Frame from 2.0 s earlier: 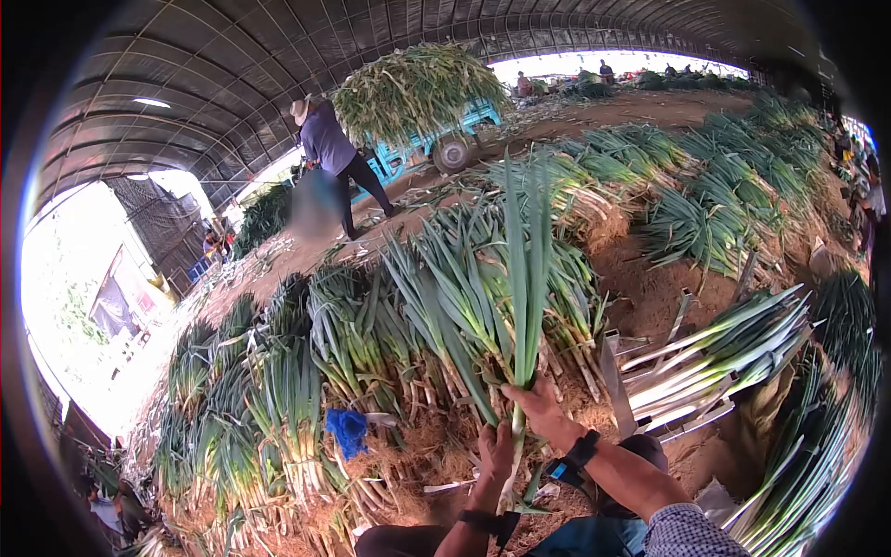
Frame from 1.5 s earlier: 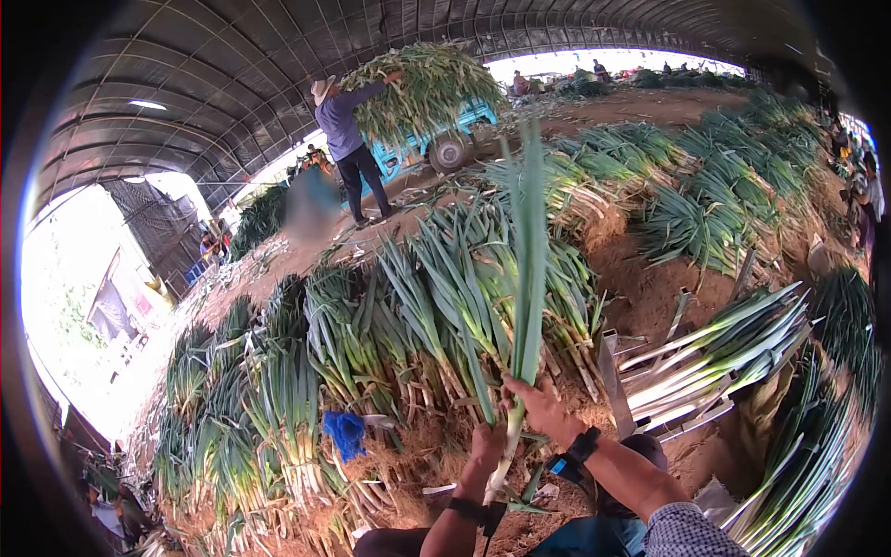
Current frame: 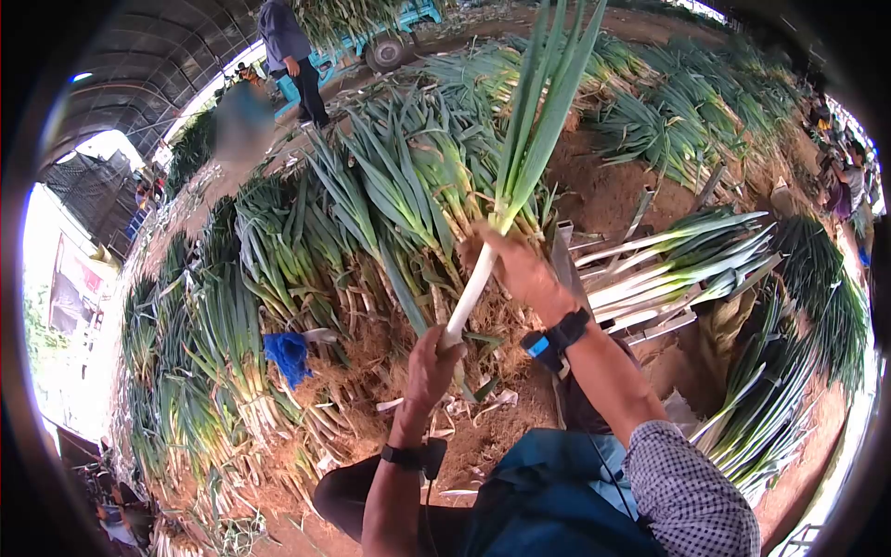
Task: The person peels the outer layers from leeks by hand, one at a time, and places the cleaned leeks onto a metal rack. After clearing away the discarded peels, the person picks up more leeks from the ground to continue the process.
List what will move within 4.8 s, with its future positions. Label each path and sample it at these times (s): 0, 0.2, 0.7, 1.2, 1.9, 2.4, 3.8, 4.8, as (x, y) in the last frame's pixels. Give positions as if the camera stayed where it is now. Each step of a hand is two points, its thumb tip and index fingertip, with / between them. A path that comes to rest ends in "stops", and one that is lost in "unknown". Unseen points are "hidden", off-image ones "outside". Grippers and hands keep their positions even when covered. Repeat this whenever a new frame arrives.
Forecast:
leek with white stalk and green leaves: (498, 230) (509, 230) (512, 230) (534, 211) (537, 230) (574, 210) (503, 270) (527, 261)
long peeled leek leaf: (405, 295) (415, 303) (412, 326) (399, 361) (420, 356) (432, 384) stops
left hand: (463, 349)/(448, 330) (491, 358)/(483, 334) (469, 380)/(469, 394) (432, 436)/(406, 411) (465, 385)/(465, 390) (445, 445)/(426, 414) (472, 294)/(482, 300) (509, 312)/(501, 306)
right hand: (486, 226)/(479, 239) (504, 211)/(489, 227) (510, 194)/(507, 211) (532, 185)/(524, 203) (547, 183)/(541, 191) (594, 179)/(581, 188) (513, 236)/(497, 233) (561, 198)/(522, 227)

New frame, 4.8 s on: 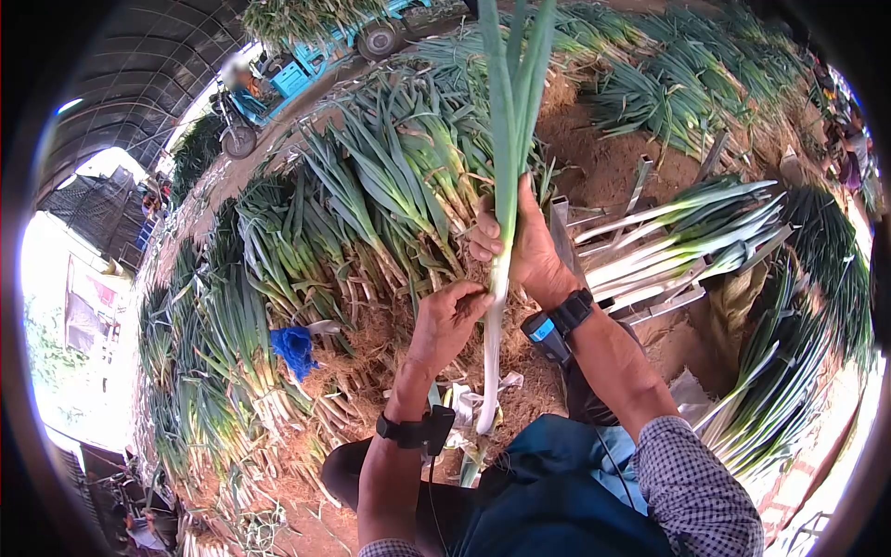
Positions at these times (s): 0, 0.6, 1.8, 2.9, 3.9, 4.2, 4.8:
leek with white stalk and green leaves: (503, 244) (480, 240) (541, 205) (578, 191) (804, 360) (754, 401) hidden
left hand: (488, 298)/(480, 292) (456, 283)/(452, 283) (458, 351)/(425, 317) (381, 353)/(385, 340) (491, 352)/(479, 338) (429, 335)/(419, 319) (337, 348)/(332, 335)
right hand: (534, 174)/(494, 208) (470, 232)/(467, 225) (552, 157)/(550, 165) (582, 165)/(579, 164) (811, 342)/(809, 342) (779, 366)/(771, 369) (420, 309)/(403, 302)

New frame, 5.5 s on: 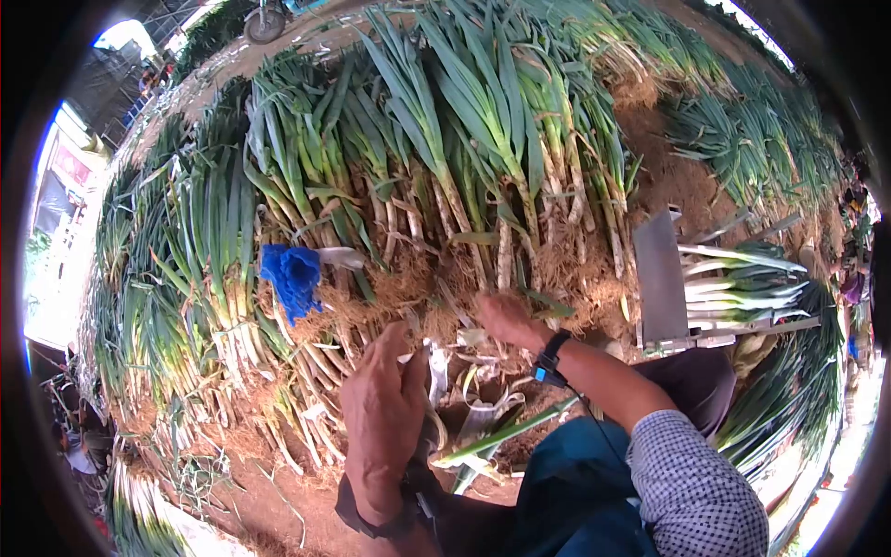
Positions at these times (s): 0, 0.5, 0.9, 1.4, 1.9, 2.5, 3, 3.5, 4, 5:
long leek with white stalk and green leaves: (443, 174) (454, 143) (463, 235) (476, 263) (487, 279) (472, 278) (470, 270) (539, 255) (569, 257) (607, 246)
bent peeled leek leaf: hidden hidden hidden hidden hidden (609, 161) (538, 296) stops
left hand: (420, 356)/(403, 330) (446, 333)/(427, 312) (504, 330)/(505, 341) (489, 386)/(507, 390) (496, 398)/(519, 410) (500, 389)/(520, 394) (523, 451)/(527, 451) (568, 334)/(546, 306) (584, 286)/(576, 293) (569, 284)/(580, 286)
right hand: (487, 328)/(482, 310) (533, 295)/(500, 278) (537, 380)/(535, 362) (470, 269)/(482, 270) (494, 270)/(510, 280) (628, 261)/(625, 268) (469, 230)/(466, 231) (604, 271)/(597, 237) (665, 261)/(643, 238) (699, 221)/(663, 216)

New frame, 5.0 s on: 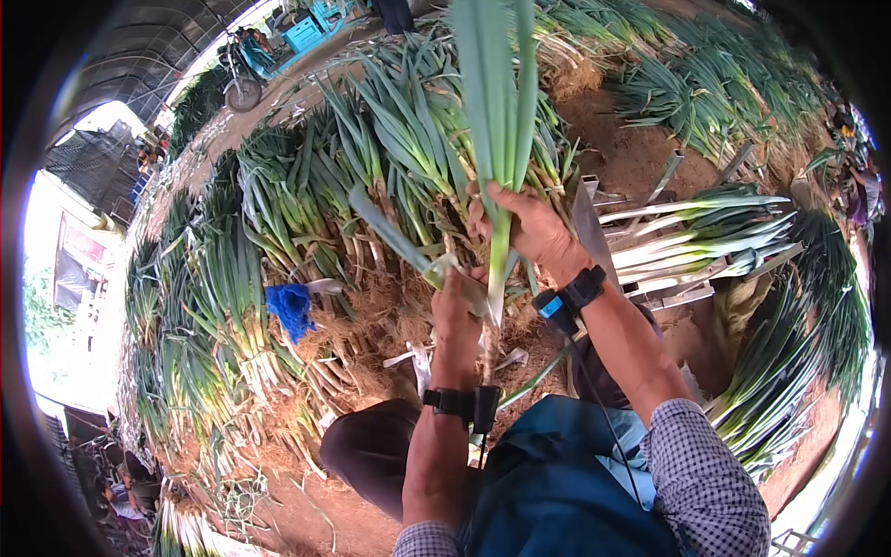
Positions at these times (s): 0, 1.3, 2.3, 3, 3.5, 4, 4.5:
long leek with white stalk and green leaves: (501, 230) (620, 158) (560, 194) (553, 188) (556, 194) (614, 170) (625, 170)
peeled leek leaf: (394, 237) (458, 284) stops
left hand: (451, 266)/(462, 266) (507, 359)/(512, 350) (539, 264)/(528, 251) (531, 247)/(520, 236) (537, 256)/(527, 253) (460, 383)/(449, 380) (491, 305)/(487, 296)
right hand: (491, 185)/(473, 192) (636, 124)/(625, 129) (567, 160)/(557, 149) (556, 159)/(550, 152) (555, 162)/(550, 159) (626, 139)/(622, 138) (638, 140)/(633, 139)

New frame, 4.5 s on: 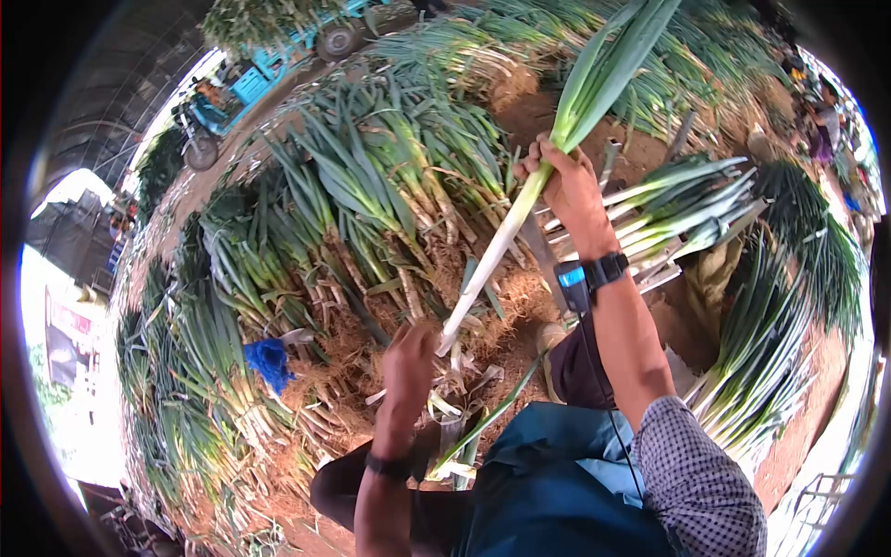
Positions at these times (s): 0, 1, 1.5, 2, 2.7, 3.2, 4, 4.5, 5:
long leek with white stalk and green leaves: (539, 178) (511, 220) (530, 214) (550, 191) (547, 204) (542, 202) (557, 201) (577, 208) (575, 192)
left hand: (433, 336)/(429, 327) (445, 290)/(446, 287) (391, 329)/(396, 331) (443, 355)/(434, 331) (476, 326)/(468, 317) (464, 323)/(461, 321) (436, 341)/(431, 315) (455, 392)/(443, 403) (440, 347)/(431, 336)
right hand: (547, 144)/(542, 144) (512, 182)/(490, 173) (534, 158)/(534, 163) (570, 127)/(544, 119) (555, 144)/(555, 161) (554, 143)/(537, 151) (589, 128)/(578, 140) (591, 141)/(590, 151) (609, 136)/(606, 153)

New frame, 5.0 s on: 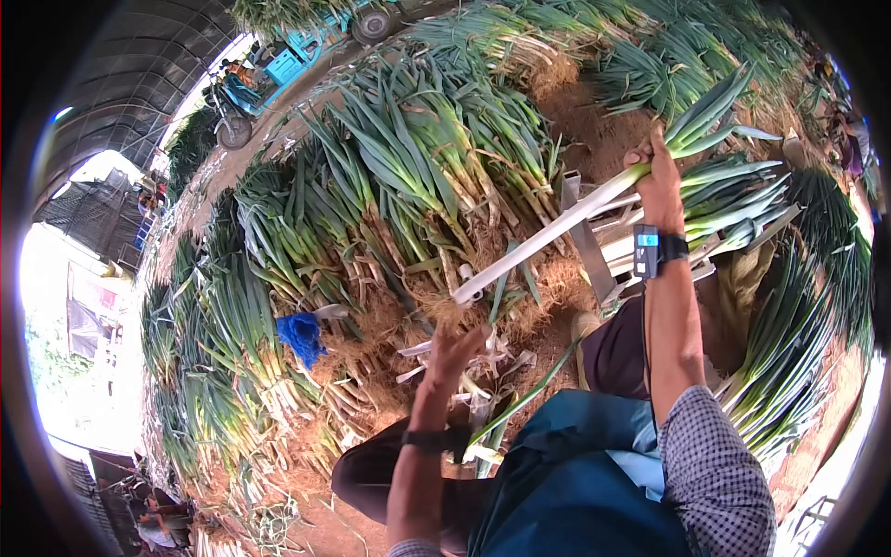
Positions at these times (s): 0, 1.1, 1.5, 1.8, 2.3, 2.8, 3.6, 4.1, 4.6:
long leek with white stalk and green leaves: (622, 181) (624, 174) (631, 183) (627, 186) (626, 189) (619, 191) (620, 203) (624, 188) (604, 166)
left hand: (483, 326)/(473, 315) (512, 340)/(511, 330) (551, 363)/(547, 351) (555, 367)/(549, 358) (552, 363)/(545, 353) (548, 360)/(536, 357) (530, 347)/(529, 344) (495, 344)/(479, 314) (459, 315)/(461, 315)
right hand: (656, 127)/(653, 144) (655, 120)/(643, 118) (648, 128)/(637, 127) (639, 132)/(630, 128) (639, 138)/(631, 134) (627, 137)/(621, 139) (633, 156)/(637, 154) (647, 143)/(649, 145) (622, 142)/(619, 141)

